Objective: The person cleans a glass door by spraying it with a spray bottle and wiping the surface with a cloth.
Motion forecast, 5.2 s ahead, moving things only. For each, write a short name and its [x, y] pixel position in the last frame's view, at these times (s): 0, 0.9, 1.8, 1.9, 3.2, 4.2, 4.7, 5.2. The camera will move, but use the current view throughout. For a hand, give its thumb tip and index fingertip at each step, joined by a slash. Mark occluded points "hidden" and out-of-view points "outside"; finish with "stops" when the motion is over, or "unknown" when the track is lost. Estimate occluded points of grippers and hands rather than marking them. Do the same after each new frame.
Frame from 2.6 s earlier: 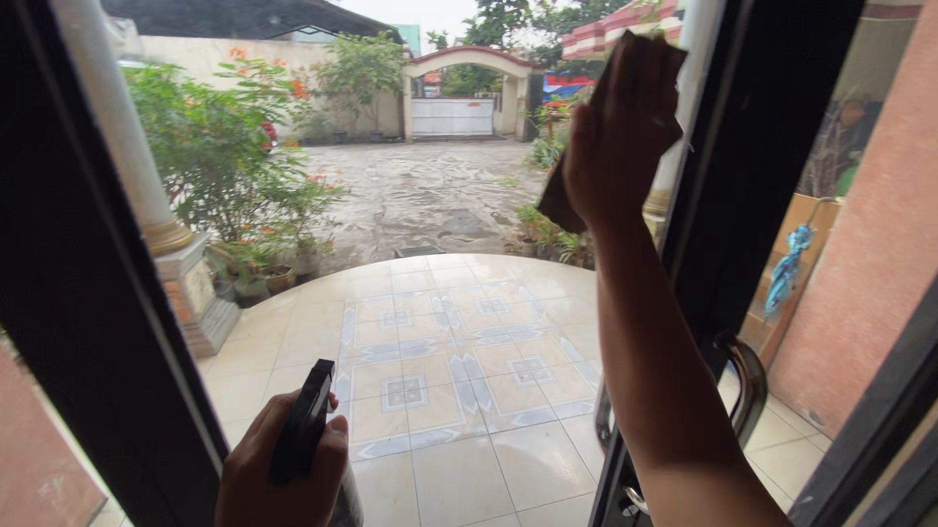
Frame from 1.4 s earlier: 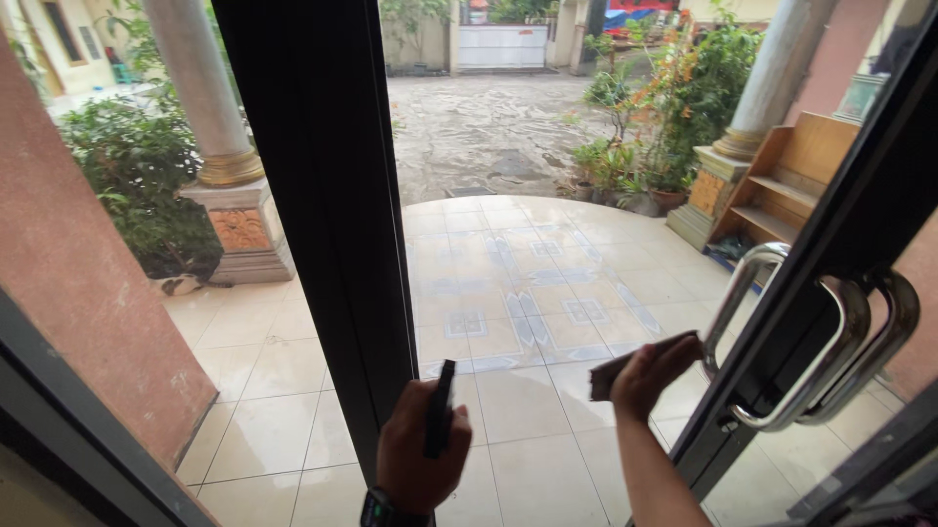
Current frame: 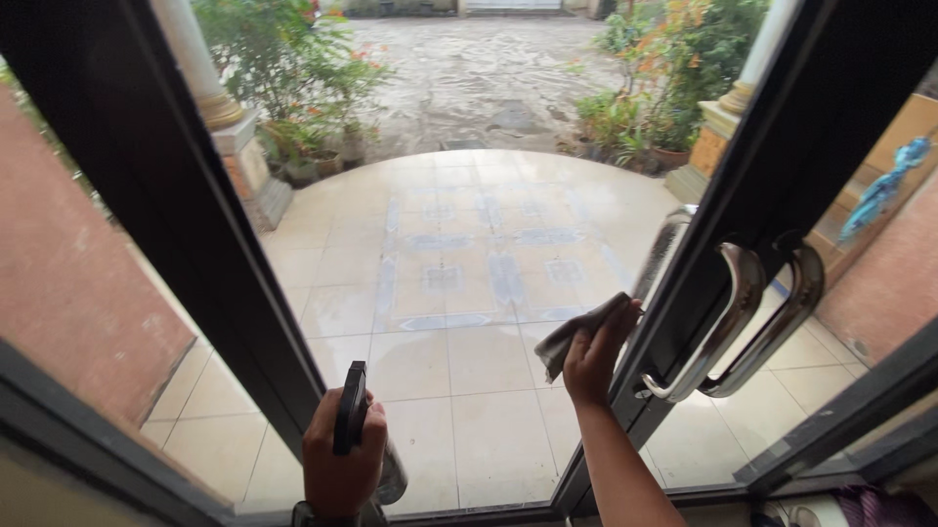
spray bottle with black trigger head: [361, 427] [236, 455] [155, 402] [128, 400] [166, 388] [280, 344] [203, 367] [126, 356]
gray-brown cleaning cloth: [580, 337] [403, 221] [245, 101] [221, 9] [551, 206] [655, 161] [318, 213] [362, 170]
left hand: [373, 405]/[368, 397] [248, 439]/[252, 429] [171, 383]/[173, 369] [148, 384]/[149, 369] [185, 372]/[192, 364] [299, 330]/[297, 314] [222, 346]/[215, 330] [145, 336]/[145, 320]
right hand: [581, 331]/[623, 303] [355, 238]/[379, 183] [228, 106]/[198, 39] [175, 9]/outside [544, 180]/[596, 146] [640, 158]/[690, 114] [295, 231]/[239, 216] unknown

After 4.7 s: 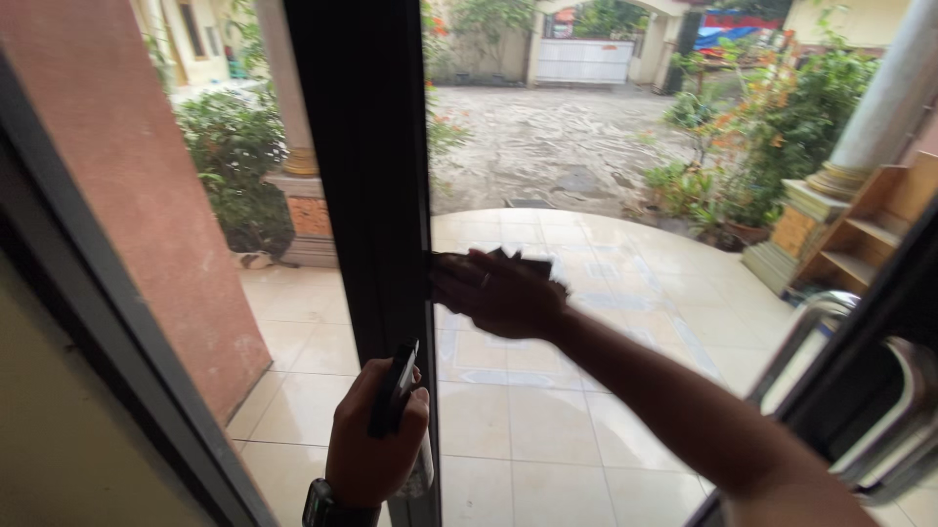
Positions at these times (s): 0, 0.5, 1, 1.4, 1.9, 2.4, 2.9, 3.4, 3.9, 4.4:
spray bottle with black trigger head: [400, 410] [336, 390] [410, 377] [502, 389] [528, 390] [455, 378] [398, 363] [359, 372] [418, 380] [436, 446]
gray-brown cleaning cloth: [495, 274] [544, 240] [595, 204] [845, 226] [808, 312] [584, 272] [694, 332] [544, 358] [635, 353] [699, 399]
left hand: [417, 392]/[410, 375] [354, 373]/[352, 359] [432, 362]/[429, 350] [517, 378]/[517, 366] [543, 380]/[540, 368] [473, 363]/[472, 349] [418, 354]/[421, 343] [382, 362]/[383, 357] [436, 375]/[442, 364] [452, 432]/[452, 419]

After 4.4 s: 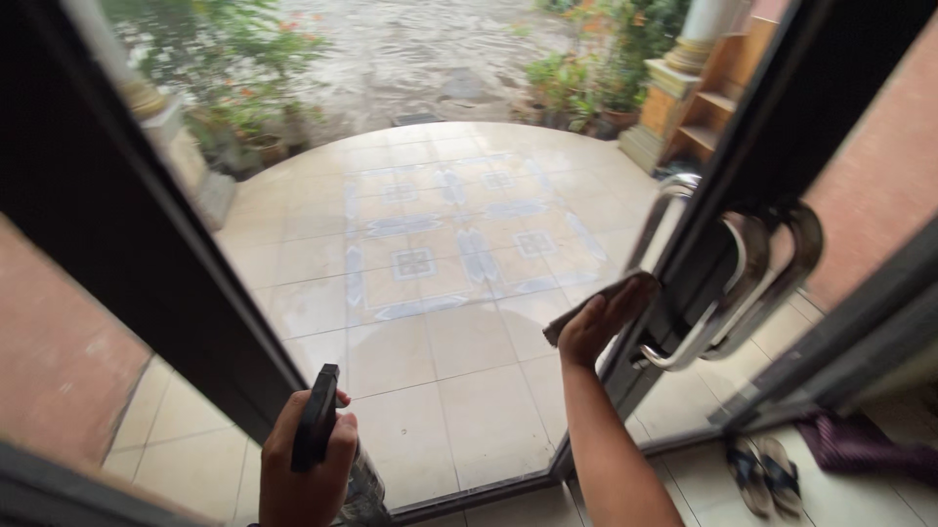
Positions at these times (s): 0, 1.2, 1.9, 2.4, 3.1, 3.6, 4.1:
spray bottle with black trigger head: [328, 439] outside [399, 439] [392, 372] [314, 325] [242, 316] [188, 324]
gray-brown cleaning cloth: [598, 309] [433, 378] [676, 206] [437, 276] [633, 66] [484, 229] outside
left hand: [346, 418]/[343, 403] [347, 516]/[332, 503] [415, 419]/[410, 400] [410, 355]/[406, 336] [337, 311]/[335, 290] [265, 301]/[268, 281] [206, 307]/[208, 287]
right hand: [598, 295]/[638, 273] [427, 403]/[385, 404] [652, 196]/[696, 158] [436, 288]/[405, 266] [611, 57]/outside [472, 240]/[464, 215] outside

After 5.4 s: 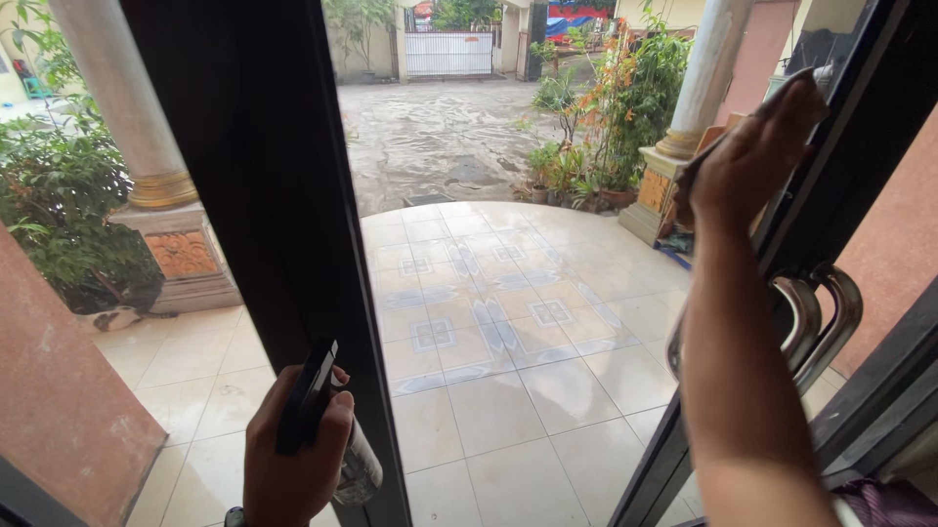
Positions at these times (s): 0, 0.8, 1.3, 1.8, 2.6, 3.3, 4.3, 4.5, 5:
spray bottle with black trigger head: [321, 416] [561, 393] [582, 406] [507, 418] [348, 417] [336, 426] [311, 467] [309, 478] [348, 484]
gray-brown cleaning cloth: [747, 142] [821, 124] [741, 269] [643, 315] [683, 272] [569, 329] [598, 358] [634, 380] [542, 381]
left hand: [341, 396]/[341, 380] [573, 375]/[564, 361] [593, 389]/[583, 372] [519, 402]/[514, 384] [369, 403]/[369, 386] [358, 409]/[360, 394] [332, 445]/[332, 432] [330, 457]/[330, 442] [372, 468]/[374, 451]
right hand: [747, 118]/[790, 77] [786, 132]/[812, 79] [714, 272]/[727, 238] [611, 322]/[636, 292] [674, 254]/[714, 228] [547, 334]/[552, 303] [573, 369]/[597, 331] [629, 358]/[665, 346] [549, 366]/[588, 359]

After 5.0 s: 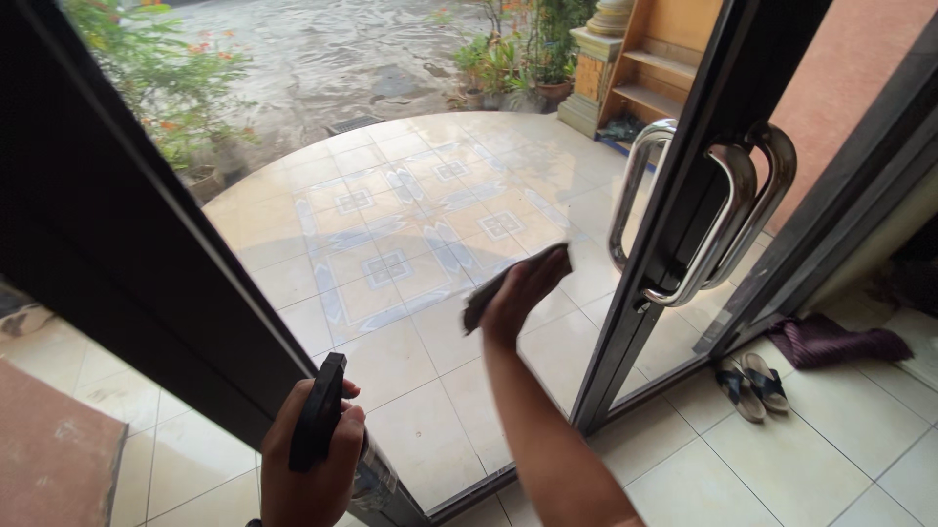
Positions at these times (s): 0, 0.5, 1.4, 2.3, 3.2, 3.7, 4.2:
spray bottle with black trigger head: [330, 432] [326, 414] [354, 494] [622, 384] [549, 314] [510, 294] [533, 256]
gray-brown cleaning cloth: [516, 285] [558, 322] [419, 341] [722, 100] outside [591, 236] [668, 33]
left hand: [353, 411]/[351, 393] [347, 394]/[346, 379] [366, 459]/[360, 442] [628, 359]/[611, 342] [556, 290]/[543, 271] [523, 265]/[505, 246] [537, 252]/[524, 239]
right hand: [521, 269]/[559, 255] [585, 304]/[597, 306] [411, 355]/[375, 347] [683, 135]/[696, 90] [568, 10]/outside [582, 238]/[573, 216] [634, 48]/outside

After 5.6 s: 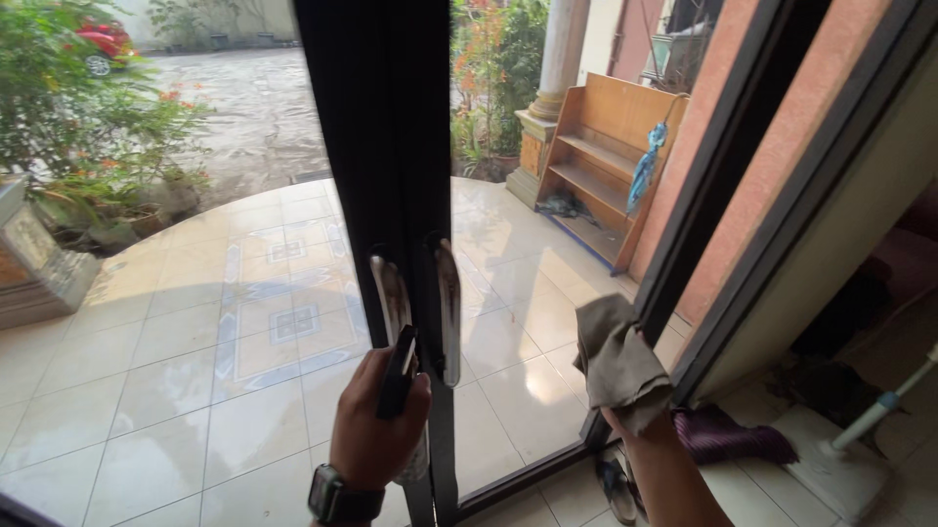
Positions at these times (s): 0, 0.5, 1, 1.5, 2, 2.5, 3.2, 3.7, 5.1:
spray bottle with black trigger head: [402, 394] [481, 286] [426, 247] [457, 249] [573, 237] [708, 188] [636, 247] [560, 318] [547, 334]
gray-brown cleaning cloth: [620, 359] [654, 378] [579, 317] [578, 302] [645, 299] [724, 287] [688, 296] [609, 112] [551, 294]
left hand: [420, 378]/[409, 362] [494, 273]/[486, 262] [436, 234]/[431, 219] [465, 237]/[460, 225] [575, 225]/[569, 219] [714, 184]/[706, 178] [638, 236]/[630, 234] [559, 301]/[552, 298] [546, 320]/[540, 312]
right hand: [653, 363]/[613, 320] [675, 356]/[652, 344] [597, 295]/[579, 295] [590, 281]/[569, 281] [654, 278]/[629, 278] [735, 269]/[707, 265] [696, 278]/[675, 276] [594, 132]/[598, 101] [551, 304]/[533, 302]

